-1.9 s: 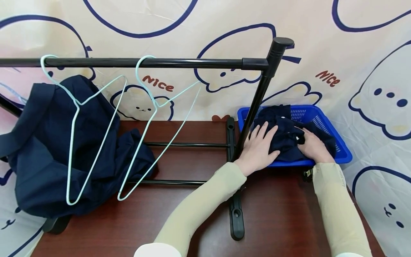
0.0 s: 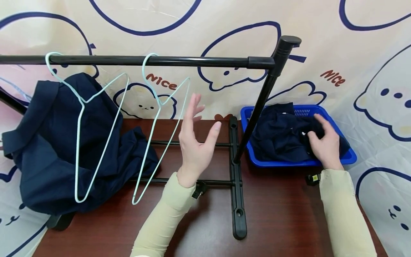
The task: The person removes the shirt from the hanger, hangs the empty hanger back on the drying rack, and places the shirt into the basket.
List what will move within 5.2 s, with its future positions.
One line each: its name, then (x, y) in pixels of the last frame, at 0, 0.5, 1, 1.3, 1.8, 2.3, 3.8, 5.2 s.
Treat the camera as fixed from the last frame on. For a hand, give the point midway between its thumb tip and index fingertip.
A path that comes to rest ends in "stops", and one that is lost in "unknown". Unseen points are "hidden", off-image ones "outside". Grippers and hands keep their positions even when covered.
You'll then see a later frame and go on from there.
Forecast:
mint green wire hanger: (161, 130) (161, 130) (151, 127) (137, 125) (124, 127) (127, 128) (133, 128) (133, 128)
left hand: (203, 110) (186, 107) (168, 103) (156, 101) (140, 98) (145, 101) (153, 150) (78, 143)
right hand: (309, 122) (317, 108) (245, 99) (218, 79) (196, 68) (194, 60) (192, 58) (191, 57)

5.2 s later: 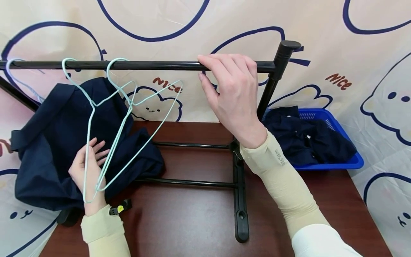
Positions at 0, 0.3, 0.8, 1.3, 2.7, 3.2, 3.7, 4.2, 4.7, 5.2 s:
navy polo shirt: (74, 146) (74, 146) (74, 146) (74, 146) (105, 141) (98, 134) (97, 133) (103, 139) (119, 146) (131, 151)
lavender wire hanger: (35, 94) (35, 94) (35, 94) (35, 94) (62, 99) (45, 93) (41, 96) (52, 113) (81, 124) (101, 132)
left hand: (88, 142) (77, 140) (28, 141) (20, 147) (75, 144) (64, 142) (63, 147) (72, 157) unknown

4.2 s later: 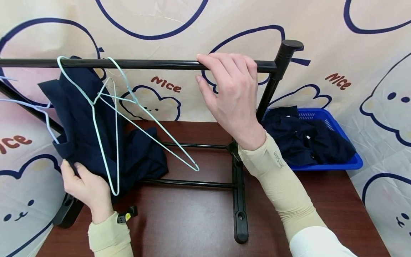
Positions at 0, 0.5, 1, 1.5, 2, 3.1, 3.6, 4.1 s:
navy polo shirt: (100, 139) (116, 147) (128, 152) (134, 157) (157, 161) (181, 175) (182, 177) (189, 176)
lavender wire hanger: (47, 113) (77, 124) (98, 132) (123, 131) (146, 131) (183, 149) (189, 153) (195, 152)
right hand: (194, 64) (194, 64) (193, 61) (193, 65) (193, 65) (209, 153) (206, 167) (210, 164)

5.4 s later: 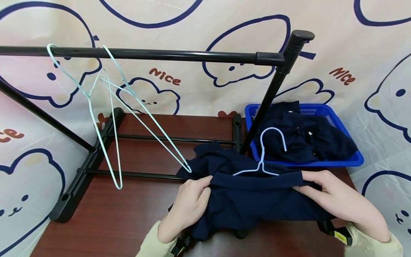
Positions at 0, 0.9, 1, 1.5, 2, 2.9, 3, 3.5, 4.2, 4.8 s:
navy polo shirt: (247, 196) (231, 178) (231, 178) (232, 175) (233, 177) (231, 181) (231, 181) (228, 178) (227, 178) (224, 176)
lavender wire hanger: (261, 171) (235, 161) (235, 160) (229, 152) (235, 157) (248, 165) (249, 165) (254, 159) (255, 158) (266, 156)
left hand: (207, 186) (188, 168) (188, 166) (187, 161) (195, 166) (207, 171) (204, 170) (187, 165) (186, 162) (175, 154)
right hand: (286, 184) (260, 169) (262, 167) (273, 171) (269, 171) (239, 164) (240, 165) (252, 161) (255, 159) (258, 157)

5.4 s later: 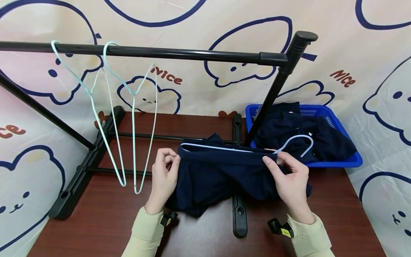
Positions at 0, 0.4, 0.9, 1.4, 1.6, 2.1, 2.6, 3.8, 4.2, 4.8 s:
navy polo shirt: (223, 176) (226, 176) (231, 180) (237, 187) (230, 189) (226, 191) (228, 193) (223, 193) stops
lavender wire hanger: (250, 151) (251, 145) (249, 144) (251, 142) (250, 145) (244, 151) (228, 156) (199, 157) (188, 157) (177, 160)
left hand: (174, 156) (192, 160) (206, 173) (209, 178) (201, 168) (181, 153) (207, 157) (195, 150) (182, 146) (169, 143)
right hand: (266, 161) (267, 159) (264, 156) (268, 145) (264, 149) (253, 157) (235, 158) (237, 161) (239, 158) (241, 156)

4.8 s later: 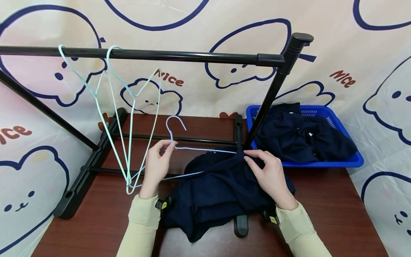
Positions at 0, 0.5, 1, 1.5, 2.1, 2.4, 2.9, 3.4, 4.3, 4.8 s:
lavender wire hanger: (179, 160) (167, 164) (148, 160) (139, 159) (131, 158) (128, 156) (116, 148) (97, 143) (75, 124) (77, 119)
left hand: (171, 143) (154, 149) (132, 147) (120, 147) (110, 148) (105, 146) (95, 141) (74, 132) (44, 111) (45, 104)
right hand: (241, 156) (243, 157) (249, 148) (249, 140) (236, 108) (224, 78) (208, 55) stops

